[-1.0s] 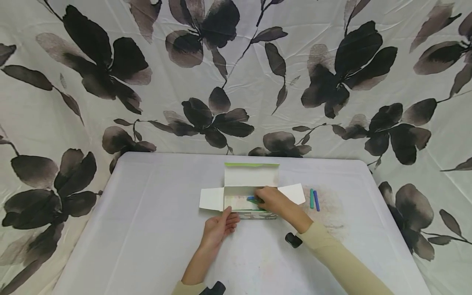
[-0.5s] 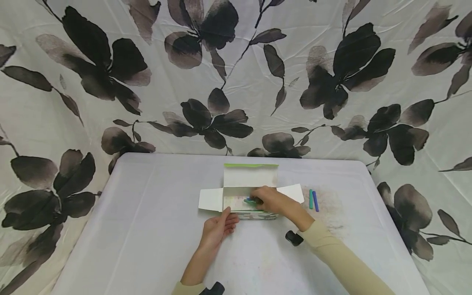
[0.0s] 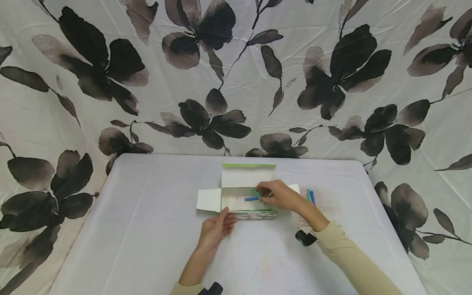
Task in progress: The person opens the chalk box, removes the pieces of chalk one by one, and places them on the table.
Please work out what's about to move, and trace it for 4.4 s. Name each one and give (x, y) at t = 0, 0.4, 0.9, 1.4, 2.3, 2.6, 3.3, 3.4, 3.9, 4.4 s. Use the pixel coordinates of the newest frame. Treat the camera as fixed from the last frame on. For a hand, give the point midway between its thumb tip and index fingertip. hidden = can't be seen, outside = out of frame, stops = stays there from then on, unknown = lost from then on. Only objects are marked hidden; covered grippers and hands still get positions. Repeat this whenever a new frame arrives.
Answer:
muted green chalk stick: (259, 196) (268, 186) (285, 181) (304, 179) (319, 195) (321, 200) (317, 202) stops
right hand: (250, 195) (261, 190) (278, 181) (297, 179) (311, 195) (313, 198) (311, 199) (312, 198) (311, 188) (303, 180)

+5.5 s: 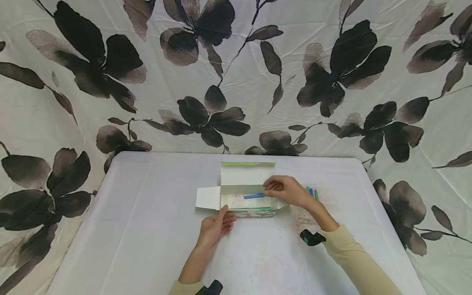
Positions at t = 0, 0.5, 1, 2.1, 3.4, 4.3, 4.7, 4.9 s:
teal chalk stick: (260, 208) (260, 208) hidden (260, 204) (296, 187) (319, 197) (324, 201) (323, 204)
right hand: (257, 190) (244, 200) (241, 206) (245, 202) (288, 175) (313, 184) (316, 189) (316, 192)

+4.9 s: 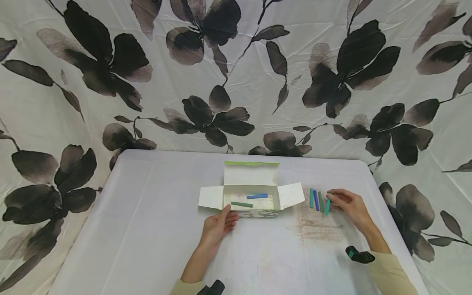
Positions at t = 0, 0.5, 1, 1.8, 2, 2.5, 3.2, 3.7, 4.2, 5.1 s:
right hand: (320, 193) (316, 193) (319, 187) (308, 178) (304, 177) (281, 179) (254, 188) (240, 197) (234, 202) (231, 201)

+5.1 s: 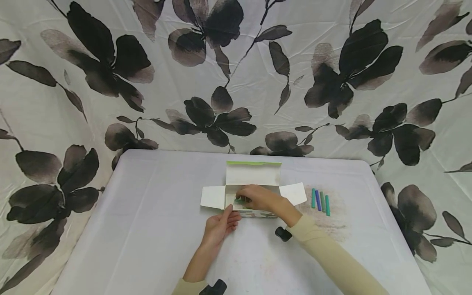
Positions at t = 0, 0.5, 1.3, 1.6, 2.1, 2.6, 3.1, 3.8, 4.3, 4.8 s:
dark green chalk stick: (242, 199) (250, 195) (276, 187) (288, 184) (305, 184) (324, 190) (332, 199) (332, 207) stops
right hand: (233, 201) (241, 194) (266, 182) (279, 178) (299, 177) (316, 185) (325, 194) (325, 201) (327, 196) (323, 186)

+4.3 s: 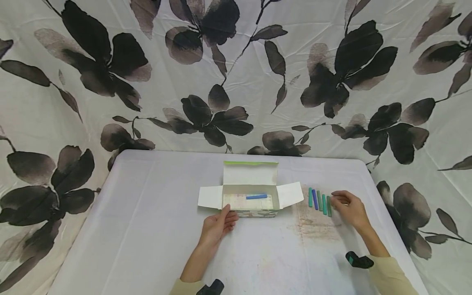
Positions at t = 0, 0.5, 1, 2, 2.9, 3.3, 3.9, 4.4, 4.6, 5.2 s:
light blue chalk stick: (257, 197) (257, 197) (257, 197) (257, 197) (257, 197) (246, 196) (248, 196) (264, 187) (274, 185) (300, 187)
right hand: (323, 194) (320, 184) (305, 179) (261, 185) (246, 197) (246, 198) (243, 196) (254, 184) (265, 180) (294, 180)

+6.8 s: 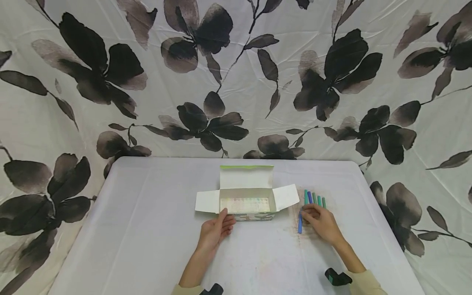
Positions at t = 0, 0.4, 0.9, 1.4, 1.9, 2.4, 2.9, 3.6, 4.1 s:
right hand: (294, 208) (300, 195) (288, 183) (262, 187) (243, 198) (235, 209) (236, 213) (240, 209) (249, 191)

